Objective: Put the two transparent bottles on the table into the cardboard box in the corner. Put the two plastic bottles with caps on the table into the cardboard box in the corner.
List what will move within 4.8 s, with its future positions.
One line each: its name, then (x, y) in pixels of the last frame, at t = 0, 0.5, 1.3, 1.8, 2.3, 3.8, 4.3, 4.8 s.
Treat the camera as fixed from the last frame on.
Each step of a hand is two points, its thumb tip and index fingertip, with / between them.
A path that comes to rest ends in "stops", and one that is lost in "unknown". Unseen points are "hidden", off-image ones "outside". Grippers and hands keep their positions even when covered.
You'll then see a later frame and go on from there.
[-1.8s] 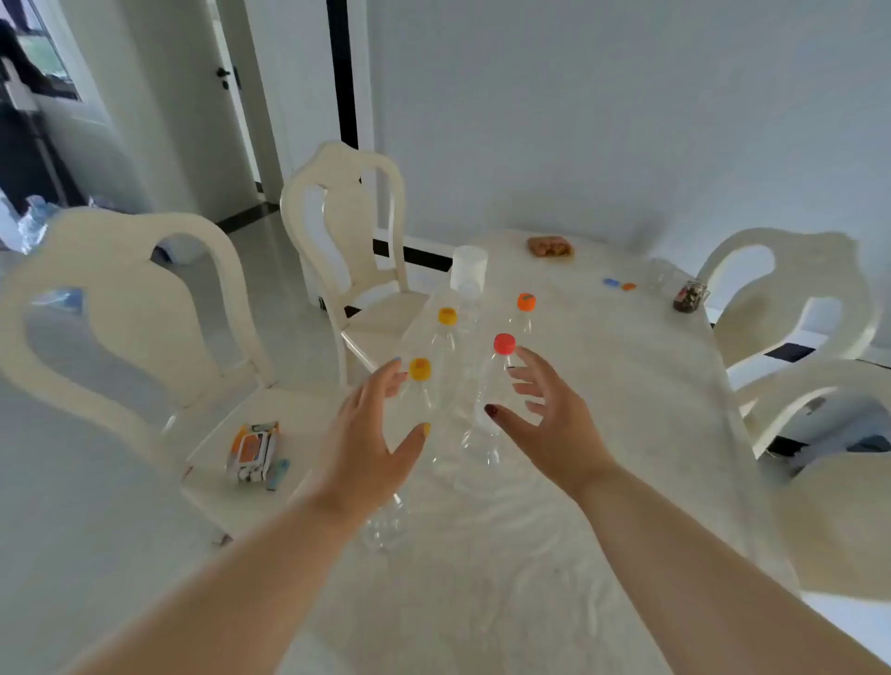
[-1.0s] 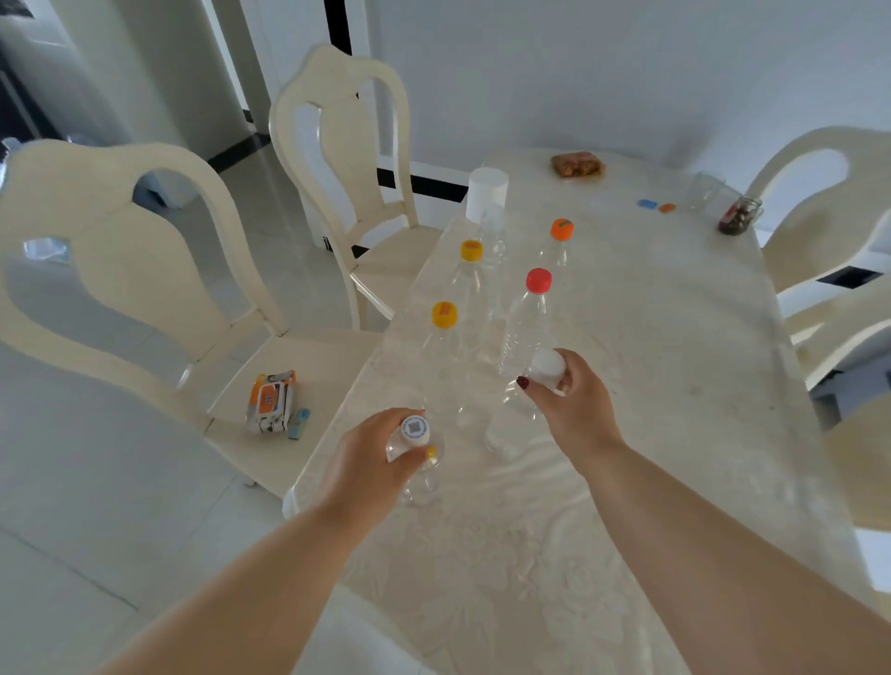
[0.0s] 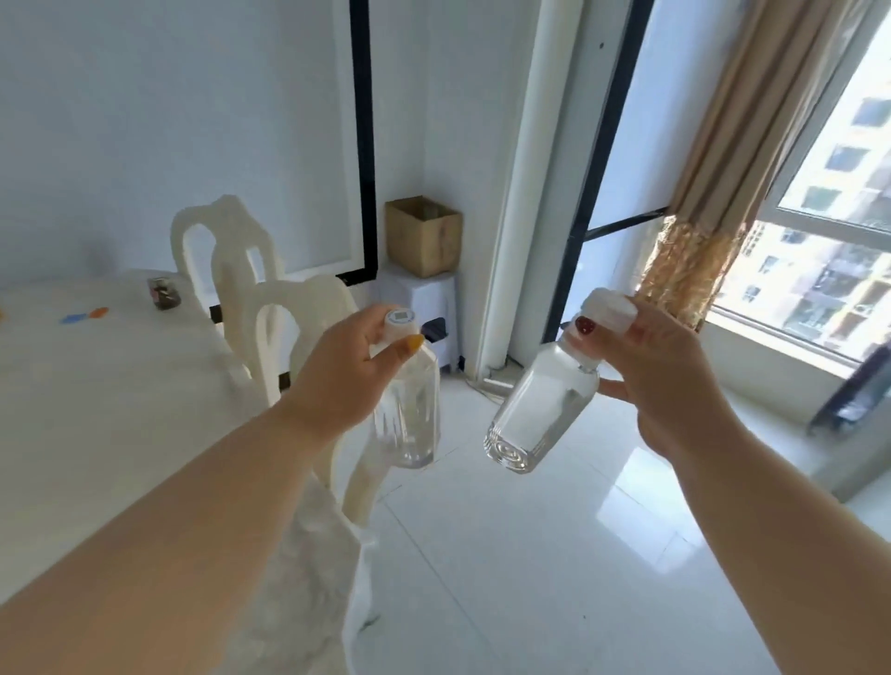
small clear bottle with printed white cap: (406, 397) (538, 277) (479, 179) (439, 164) (416, 193) (402, 228) (402, 228) hidden
clear bottle with wide white cap: (551, 390) (620, 284) (514, 184) (464, 166) (428, 202) (418, 240) (418, 240) hidden
left hand: (415, 334)/(415, 329) (540, 239)/(540, 237) (477, 160)/(475, 159) (436, 151)/(435, 149) (418, 186)/(414, 185) (397, 181)/(387, 165) (393, 119)/(383, 104) (440, 138)/(431, 116)
right hand: (574, 324)/(577, 307) (637, 235)/(638, 228) (517, 155)/(517, 149) (463, 142)/(464, 139) (426, 186)/(425, 181) (412, 170)/(409, 159) (417, 112)/(409, 100) (445, 124)/(429, 109)

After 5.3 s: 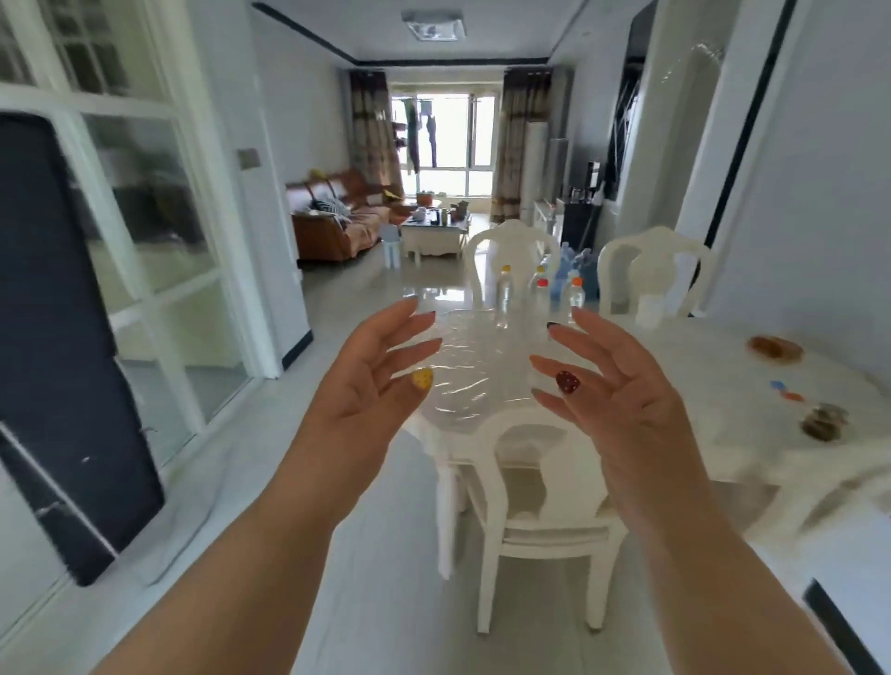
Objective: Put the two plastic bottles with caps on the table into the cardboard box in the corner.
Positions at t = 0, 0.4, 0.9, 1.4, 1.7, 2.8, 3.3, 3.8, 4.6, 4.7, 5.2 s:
clear bottle with yellow cap: (503, 296) (503, 296) (503, 296) (503, 296) (503, 296) (503, 296) (505, 292) (502, 264) (372, 315) (360, 324) (455, 452)
ribbed clear bottle with red cap: (539, 308) (539, 308) (539, 308) (539, 308) (539, 308) (539, 308) (535, 303) (506, 292) (319, 343) (301, 360) (367, 533)
left hand: (421, 373)/(419, 303) (181, 342)/(176, 293) (226, 272)/(221, 239) (284, 230)/(286, 213) (352, 228)/(360, 216) (513, 277)/(523, 271) (511, 277)/(514, 275) (506, 249)/(524, 243) (381, 289)/(390, 284) (369, 298)/(374, 289) (471, 423)/(511, 430)
right hand: (562, 380)/(576, 313) (288, 328)/(296, 285) (279, 249)/(286, 227) (315, 229)/(324, 214) (370, 225)/(382, 216) (537, 278)/(555, 278) (537, 286)/(540, 285) (512, 272)/(515, 272) (308, 306)/(313, 312) (286, 321)/(289, 329) (355, 505)/(361, 517)

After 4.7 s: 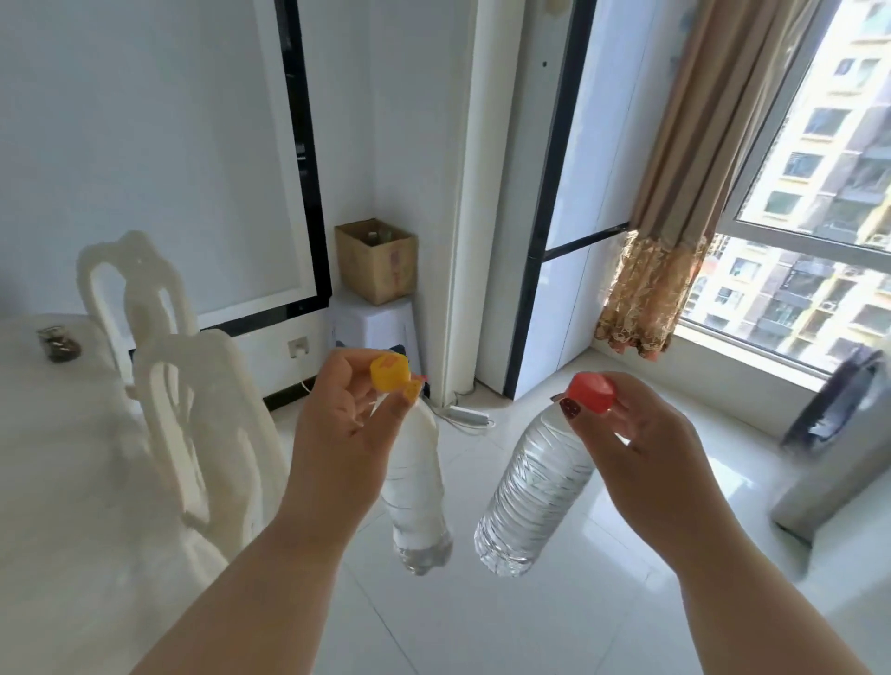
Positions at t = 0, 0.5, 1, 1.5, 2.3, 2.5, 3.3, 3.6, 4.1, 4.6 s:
clear bottle with yellow cap: (412, 473) (470, 294) (441, 221) (399, 191) (368, 214) (366, 230) (364, 250) (363, 246) (363, 214) hidden
ribbed clear bottle with red cap: (539, 480) (538, 301) (476, 223) (426, 186) (383, 213) (383, 230) (381, 246) (380, 246) (377, 210) hidden
left hand: (415, 384)/(401, 372) (483, 245)/(468, 238) (444, 195)/(434, 183) (404, 176)/(399, 167) (374, 208)/(369, 200) (370, 226)/(366, 218) (364, 245)/(360, 240) (366, 243)/(359, 234) (348, 201)/(339, 194) (346, 169)/(338, 162)
right hand: (571, 406)/(567, 394) (552, 256)/(552, 250) (482, 196)/(483, 183) (425, 172)/(425, 160) (383, 206)/(381, 201) (382, 224)/(380, 219) (381, 242)/(379, 239) (379, 242)/(376, 238) (371, 196)/(371, 188) (371, 161)/(361, 155)

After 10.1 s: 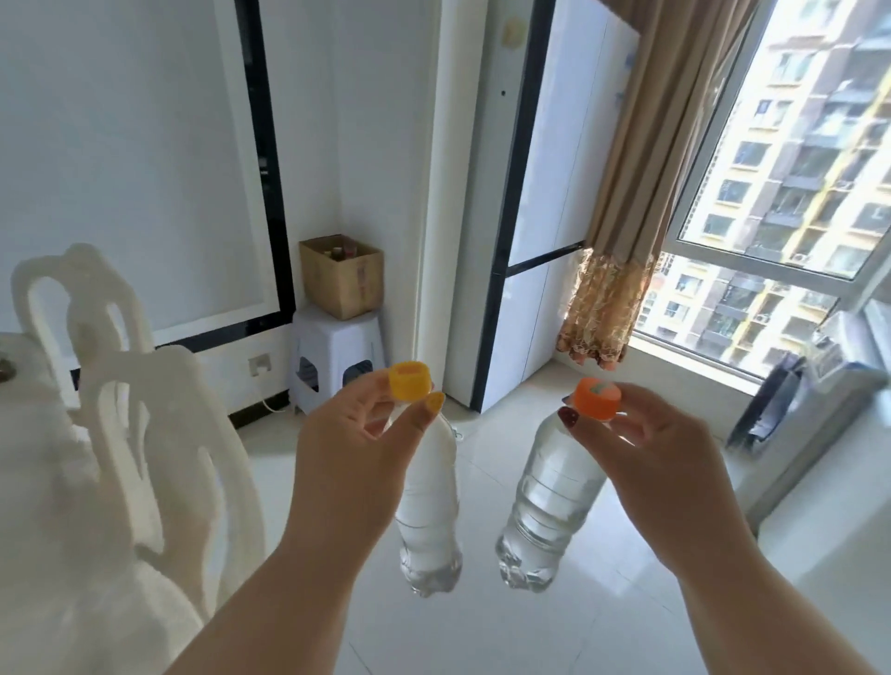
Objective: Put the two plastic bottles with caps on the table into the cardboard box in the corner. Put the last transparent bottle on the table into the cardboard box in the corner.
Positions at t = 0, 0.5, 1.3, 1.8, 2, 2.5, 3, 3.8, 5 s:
clear bottle with yellow cap: (425, 487) (465, 278) (385, 185) (346, 188) (340, 205) (340, 245) (340, 261) (341, 258) hidden
clear bottle with orange cap: (555, 490) (517, 304) (413, 190) (365, 190) (358, 209) (358, 257) (361, 270) hidden hidden
left hand: (441, 398)/(439, 382) (475, 244)/(470, 242) (385, 163)/(383, 156) (349, 171)/(344, 172) (343, 194)/(338, 197) (341, 242)/(339, 244) (338, 261)/(337, 263) (339, 252)/(331, 246) (346, 181)/(337, 155)
right hand: (562, 415)/(569, 385) (522, 259)/(525, 251) (408, 161)/(412, 166) (360, 168)/(362, 171) (354, 193)/(358, 197) (356, 245)/(357, 245) (360, 258)/(360, 259) (351, 251)/(349, 250) (336, 163)/(319, 155)

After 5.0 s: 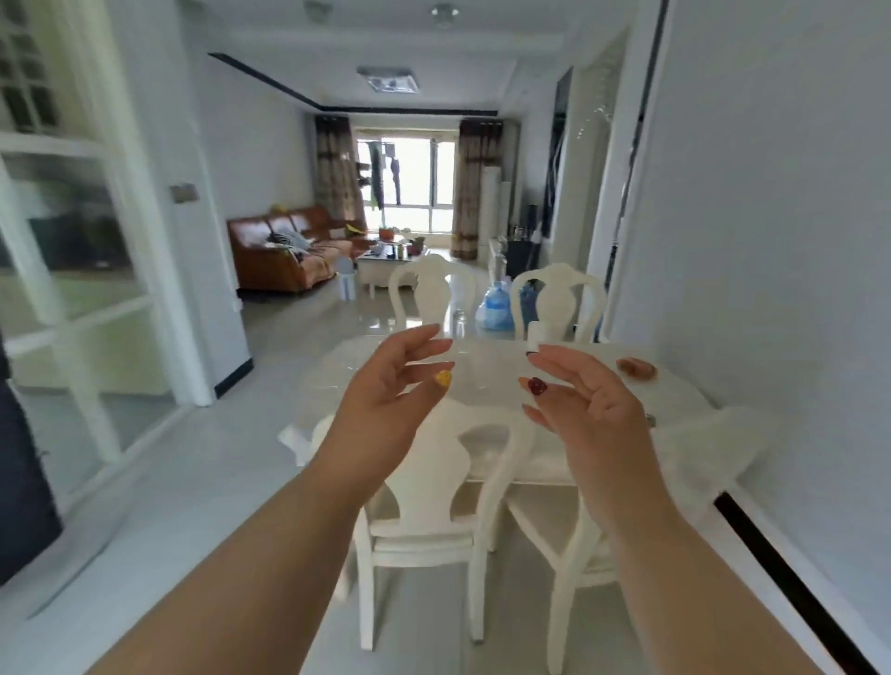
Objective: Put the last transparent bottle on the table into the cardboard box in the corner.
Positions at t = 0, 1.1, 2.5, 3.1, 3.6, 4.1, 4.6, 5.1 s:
clear bottle with translucent cap: hidden hidden (456, 321) (456, 321) (451, 314) (437, 287) (374, 293) (179, 352)
left hand: (437, 379)/(445, 329) (93, 294)/(92, 266) (383, 268)/(392, 258) (432, 298)/(441, 289) (434, 308)/(444, 303) (434, 300)/(435, 311) (389, 307)/(378, 323) (209, 378)/(188, 393)
right hand: (539, 384)/(533, 347) (147, 277)/(153, 264) (400, 273)/(400, 262) (458, 299)/(473, 297) (453, 302)/(463, 296) (421, 251)/(432, 247) (357, 250)/(365, 241) (170, 275)/(166, 262)

